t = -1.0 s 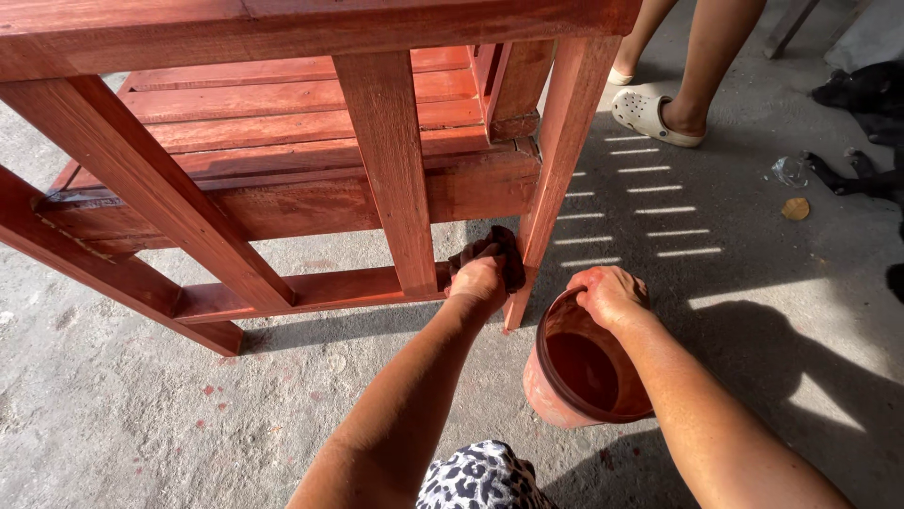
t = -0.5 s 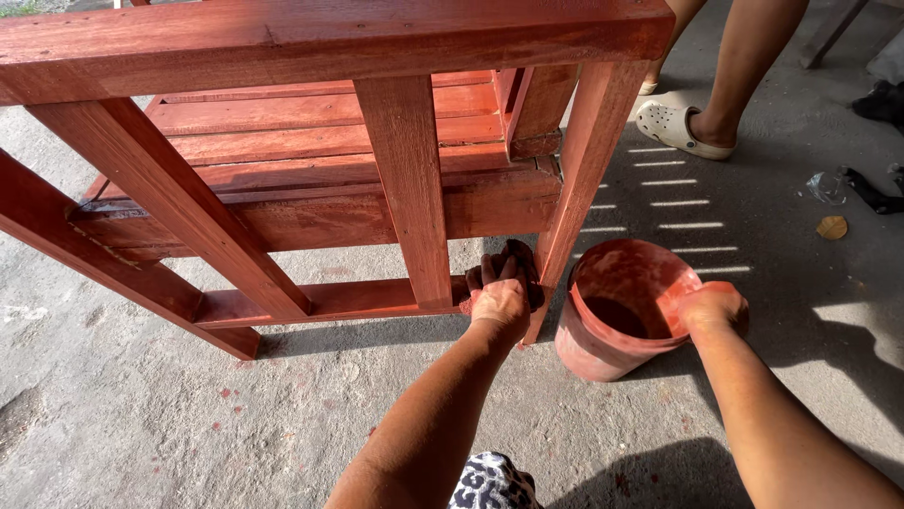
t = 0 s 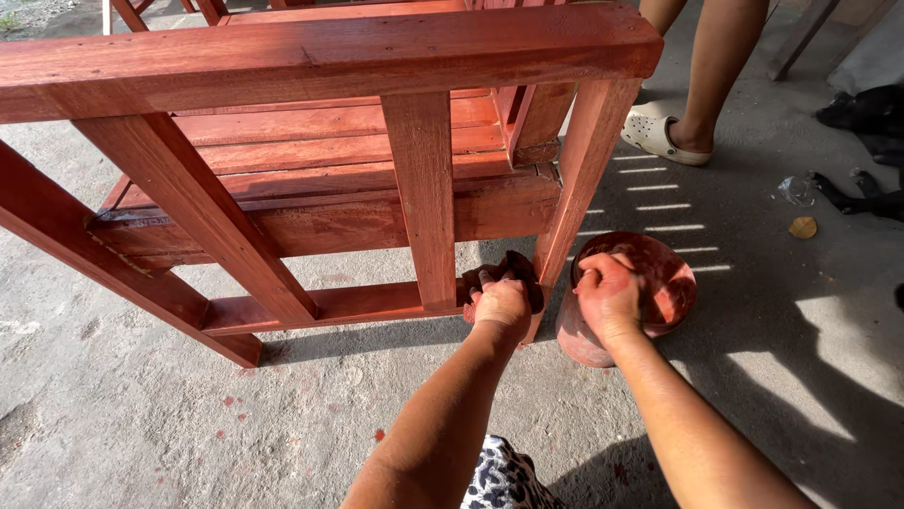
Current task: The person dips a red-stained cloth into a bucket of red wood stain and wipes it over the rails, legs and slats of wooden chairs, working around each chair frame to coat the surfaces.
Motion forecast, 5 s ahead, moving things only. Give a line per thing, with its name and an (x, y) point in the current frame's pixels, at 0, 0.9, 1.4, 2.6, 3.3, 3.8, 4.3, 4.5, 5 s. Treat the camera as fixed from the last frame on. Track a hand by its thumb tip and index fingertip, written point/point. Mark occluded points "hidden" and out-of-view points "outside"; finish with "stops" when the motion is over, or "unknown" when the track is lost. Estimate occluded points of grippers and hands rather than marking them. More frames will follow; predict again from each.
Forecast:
red-stained cloth: (508, 280) (538, 303) (529, 326) (514, 341) (516, 346) (508, 363) (497, 374) (516, 359) (505, 367)
left hand: (520, 300)/(518, 285) (525, 293)/(525, 276) (528, 328)/(542, 292) (525, 343)/(530, 340) (523, 351)/(521, 343) (515, 358)/(513, 351) (511, 369)/(510, 362) (523, 357)/(524, 346) (505, 363)/(515, 344)
right hand: (590, 269)/(585, 268) (571, 306)/(569, 289) (552, 296)/(540, 273) (523, 288)/(523, 261) (485, 290)/(491, 282) (502, 303)/(492, 284) (507, 324)/(493, 308) (534, 302)/(537, 278) (533, 318)/(527, 293)

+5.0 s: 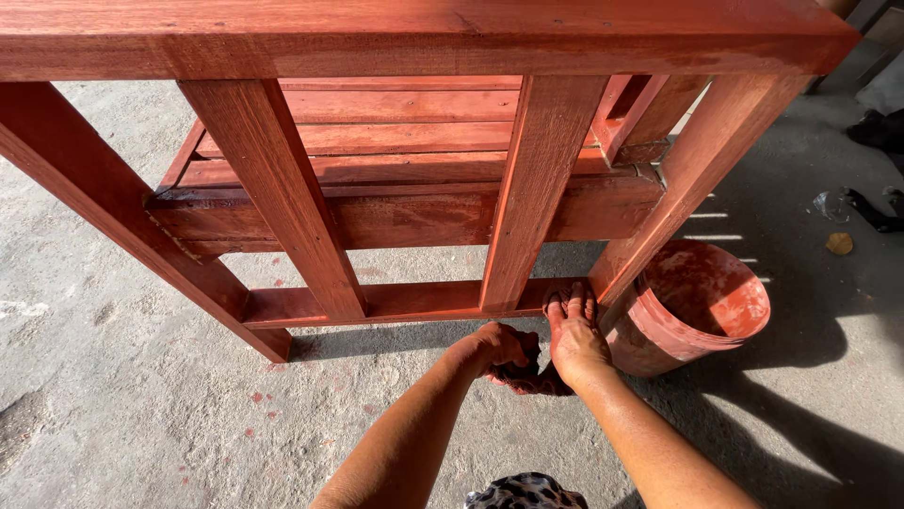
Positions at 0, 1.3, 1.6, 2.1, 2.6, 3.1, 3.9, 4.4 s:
red-stained cloth: (530, 370) (494, 348) (487, 354) (510, 365) (517, 365) (522, 347) (511, 347) (527, 355)
left hand: (531, 366)/(539, 346) (475, 268)/(493, 279) (422, 270)/(428, 271) (480, 297)/(483, 291) (474, 285)/(471, 284) (475, 292)/(472, 292) (473, 284)/(470, 282) (479, 300)/(478, 302)
right hand: (561, 321)/(554, 296) (503, 377)/(500, 362) (507, 376)/(510, 353) (520, 384)/(514, 355) (532, 384)/(525, 357) (530, 354)/(531, 336) (522, 342)/(511, 329) (517, 343)/(508, 328)

